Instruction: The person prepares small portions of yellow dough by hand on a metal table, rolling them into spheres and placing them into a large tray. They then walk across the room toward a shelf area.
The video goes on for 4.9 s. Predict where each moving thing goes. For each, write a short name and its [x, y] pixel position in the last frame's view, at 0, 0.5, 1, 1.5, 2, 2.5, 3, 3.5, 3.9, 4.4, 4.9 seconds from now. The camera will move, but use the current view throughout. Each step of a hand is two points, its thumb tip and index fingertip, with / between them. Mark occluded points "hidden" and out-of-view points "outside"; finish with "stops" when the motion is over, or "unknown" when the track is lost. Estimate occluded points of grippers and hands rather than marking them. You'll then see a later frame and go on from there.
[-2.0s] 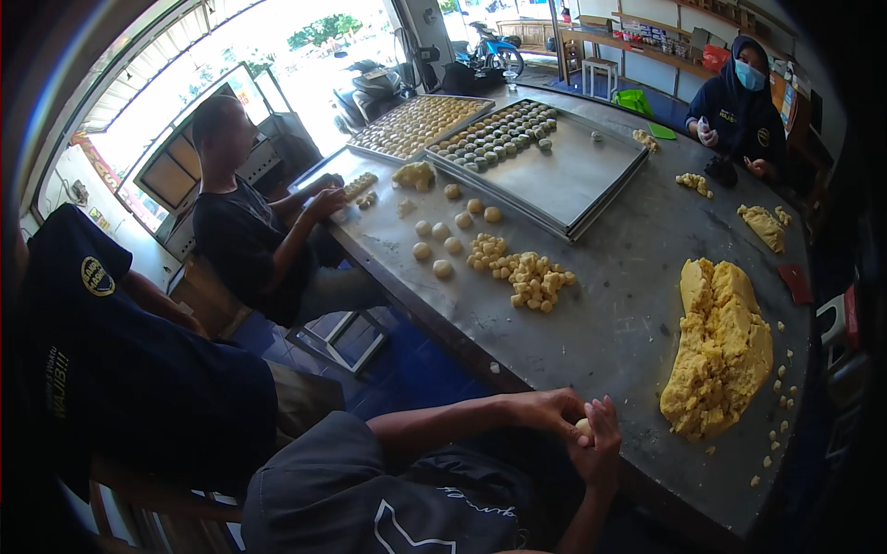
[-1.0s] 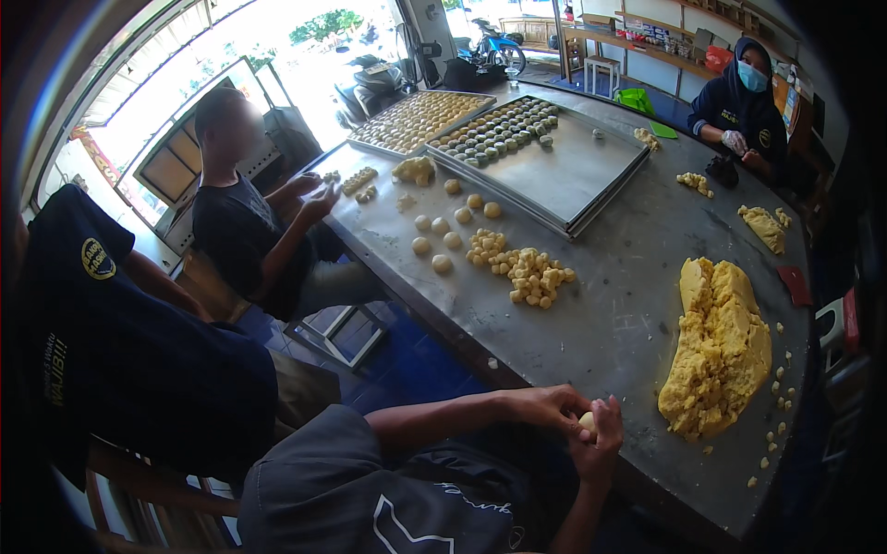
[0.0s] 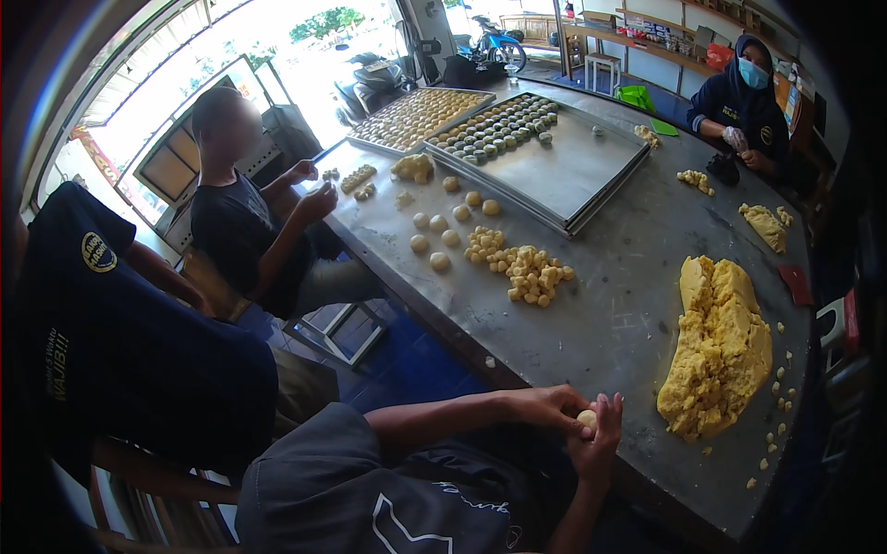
small yellow dough ball: [586, 420] [582, 418] [590, 411] [679, 398] [770, 452] hidden hidden hidden [594, 365] [461, 281] [460, 271]
left hand: [587, 435]/[585, 436] [586, 433]/[588, 435] [592, 426]/[592, 427] [664, 413]/[653, 416] [749, 474]/[735, 469] [811, 479]/[794, 488] unknown
right hand: [570, 423]/[595, 398] [571, 424]/[589, 401] [574, 421]/[593, 396] [630, 419]/[665, 381] [710, 476]/[745, 426] [760, 509]/[802, 440] [751, 543]/[786, 478] outside/[758, 511] [733, 476]/[762, 401] [726, 457]/[739, 415] [744, 505]/[764, 466]

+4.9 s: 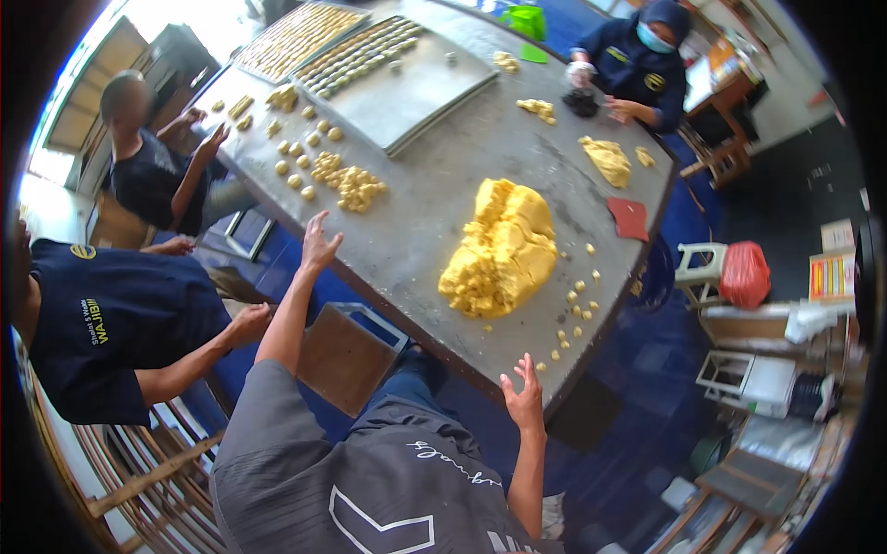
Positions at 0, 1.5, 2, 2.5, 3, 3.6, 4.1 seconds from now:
left hand: [341, 234]/[329, 210] outside [703, 523]/[715, 517] [687, 492]/[701, 482] [688, 416]/[696, 404] [712, 311]/[712, 291] [726, 183]/[721, 169]
right hand: [504, 378]/[528, 355] outside outside [628, 538]/[631, 532] [698, 436]/[699, 425] [748, 330]/[746, 321] [726, 240]/[725, 242]

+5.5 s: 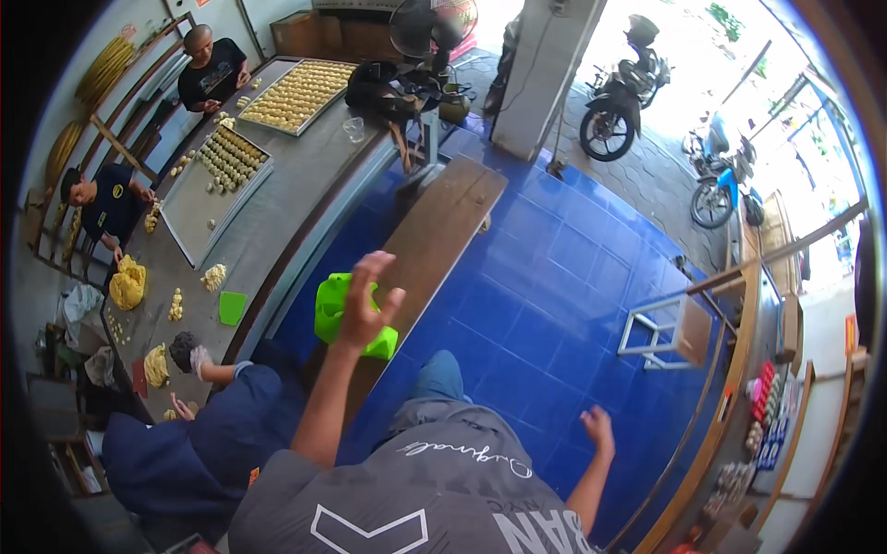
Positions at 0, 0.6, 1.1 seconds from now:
left hand: [399, 292]/[390, 261] [301, 217]/[279, 207] [389, 231]/[359, 227]
right hand: [581, 413]/[589, 414] [463, 105]/[466, 116] [413, 113]/[418, 115]

